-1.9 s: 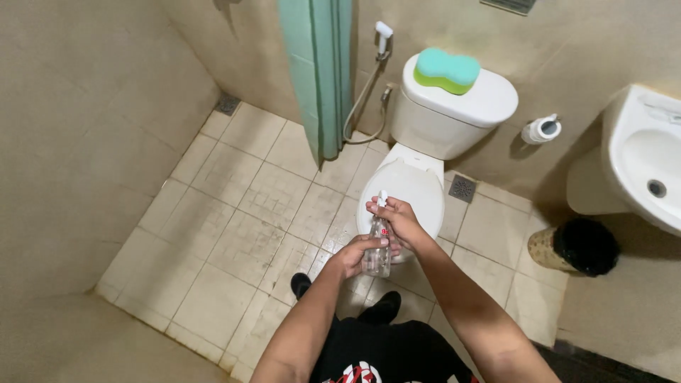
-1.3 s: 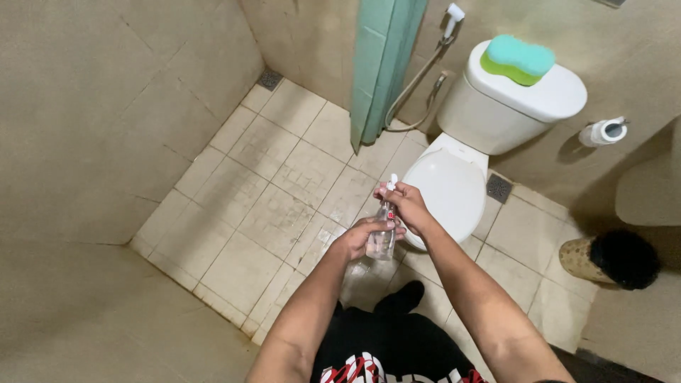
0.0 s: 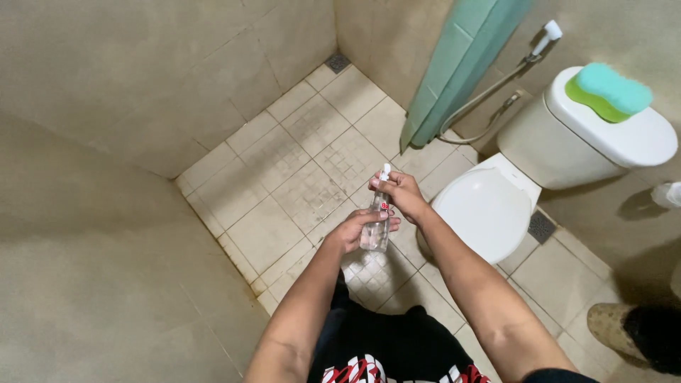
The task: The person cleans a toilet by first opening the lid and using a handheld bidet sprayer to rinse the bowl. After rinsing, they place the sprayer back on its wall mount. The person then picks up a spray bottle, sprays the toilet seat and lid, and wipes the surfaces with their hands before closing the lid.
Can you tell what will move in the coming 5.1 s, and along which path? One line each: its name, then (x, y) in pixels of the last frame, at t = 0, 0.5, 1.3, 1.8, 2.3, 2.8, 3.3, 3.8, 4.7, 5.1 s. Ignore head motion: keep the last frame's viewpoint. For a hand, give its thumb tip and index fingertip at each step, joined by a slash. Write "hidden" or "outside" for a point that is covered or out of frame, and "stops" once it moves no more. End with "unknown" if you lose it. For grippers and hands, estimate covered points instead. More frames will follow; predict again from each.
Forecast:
clear spray bottle with white nozzle: (378, 216) (367, 218) (417, 237) (418, 238) (379, 232) (325, 237) (291, 237) (312, 222) (410, 220) (430, 227)
left hand: (383, 213)/(393, 213) (371, 218)/(381, 216) (427, 246)/(430, 243) (428, 246)/(432, 242) (389, 237)/(391, 230) (333, 238)/(335, 229) (299, 237)/(305, 234) (321, 224)/(325, 220) (419, 226)/(422, 224) (438, 234)/(441, 234)
right hand: (374, 182)/(373, 179) (361, 185)/(361, 178) (422, 203)/(422, 198) (422, 203)/(419, 204) (375, 199)/(375, 191) (310, 207)/(306, 200) (270, 212)/(269, 210) (291, 196)/(288, 190) (410, 186)/(412, 179) (439, 197)/(443, 186)

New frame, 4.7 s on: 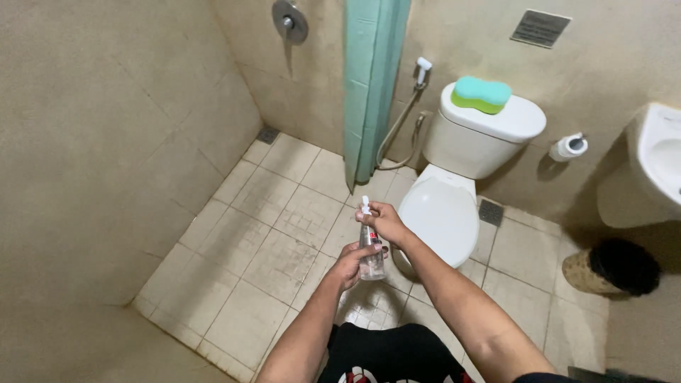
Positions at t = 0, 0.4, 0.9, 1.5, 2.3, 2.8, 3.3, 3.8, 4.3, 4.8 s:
clear spray bottle with white nozzle: (369, 245) (388, 245) (433, 250) (468, 239) (436, 227) (458, 248) (463, 258) (433, 248) (433, 244) (453, 255)
left hand: (377, 247)/(380, 244) (395, 248)/(399, 247) (440, 254)/(443, 257) (476, 242)/(478, 246) (442, 228)/(443, 232) (465, 250)/(466, 254) (471, 261)/(471, 265) (441, 248)/(444, 254) (442, 246)/(443, 251) (463, 259)/(463, 264)
right hand: (358, 215)/(358, 209) (385, 216)/(385, 206) (435, 219)/(436, 211) (466, 209)/(464, 206) (436, 198)/(434, 196) (463, 219)/(459, 218) (467, 228)/(464, 229) (434, 219)/(429, 221) (436, 214)/(432, 214) (458, 223)/(456, 223)

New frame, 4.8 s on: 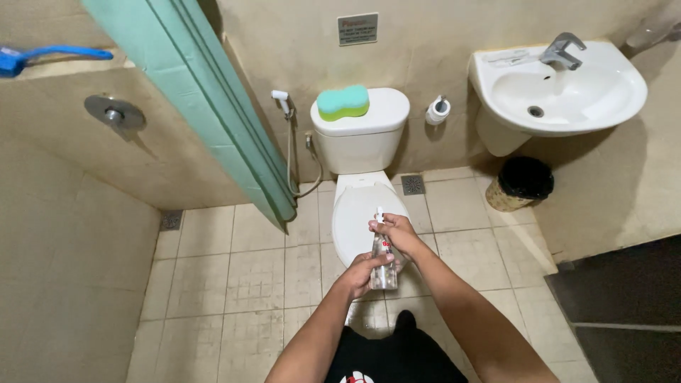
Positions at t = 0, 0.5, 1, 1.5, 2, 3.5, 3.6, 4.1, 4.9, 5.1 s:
clear spray bottle with white nozzle: (382, 254) (391, 257) (374, 239) (370, 229) (380, 222) (378, 249) (375, 253) (381, 275) (398, 280) (395, 267)
left hand: (390, 256)/(394, 258) (400, 259)/(403, 259) (384, 243)/(381, 240) (378, 239)/(376, 229) (388, 230)/(387, 222) (386, 253)/(385, 249) (383, 256)/(381, 253) (388, 276)/(387, 276) (406, 282)/(405, 281) (401, 271)/(399, 269)
right hand: (372, 222)/(371, 221) (382, 226)/(381, 223) (365, 209)/(364, 203) (361, 202)/(359, 190) (371, 191)/(368, 187) (367, 223)/(366, 216) (365, 227)/(364, 220) (369, 247)/(368, 244) (388, 253)/(387, 252) (383, 242)/(381, 238)

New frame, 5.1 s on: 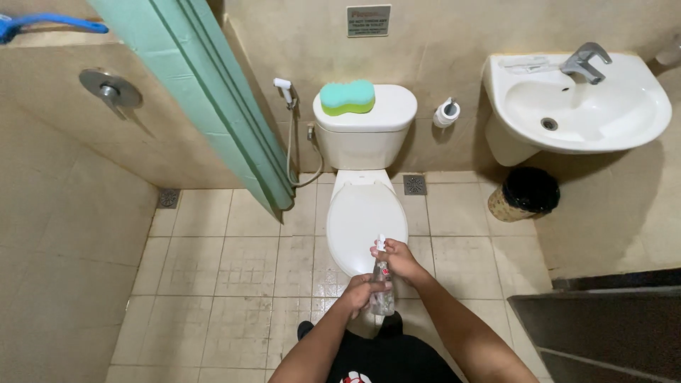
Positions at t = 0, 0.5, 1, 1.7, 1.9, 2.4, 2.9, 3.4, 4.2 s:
clear spray bottle with white nozzle: (382, 280) (388, 234) (394, 194) (362, 169) (353, 167) (373, 173) (393, 183) (368, 185) (386, 195)
left hand: (388, 285)/(387, 282) (398, 242)/(394, 236) (402, 201)/(400, 196) (367, 176)/(367, 171) (360, 171)/(358, 166) (381, 178)/(378, 175) (399, 186)/(398, 185) (375, 188)/(375, 186) (393, 198)/(392, 196)
right hand: (373, 252)/(372, 247) (381, 207)/(381, 192) (391, 166)/(392, 159) (357, 146)/(358, 137) (344, 144)/(343, 139) (366, 152)/(364, 145) (387, 158)/(387, 151) (361, 163)/(359, 160) (381, 172)/(380, 171)

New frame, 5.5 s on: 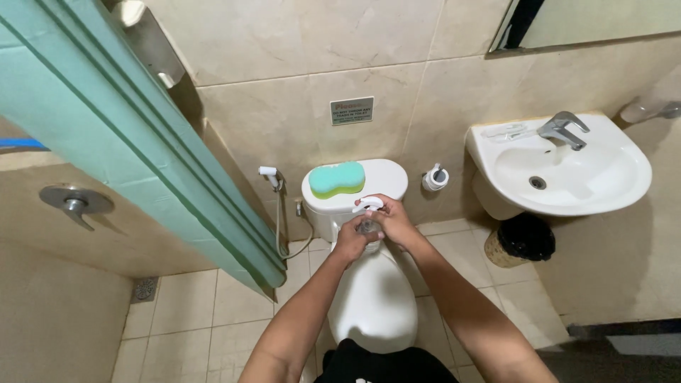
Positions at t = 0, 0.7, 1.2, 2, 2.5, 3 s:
clear spray bottle with white nozzle: (368, 221) (374, 194) (380, 175) (375, 176) (374, 180) (382, 170)
left hand: (382, 237)/(376, 221) (387, 204)/(378, 191) (391, 181)/(377, 172) (368, 188)/(364, 182) (336, 191)/(330, 165) (335, 193)/(325, 170)
right hand: (367, 213)/(360, 203) (376, 182)/(366, 177) (380, 164)/(371, 160) (377, 169)/(374, 164) (374, 178)/(374, 170) (384, 169)/(385, 156)

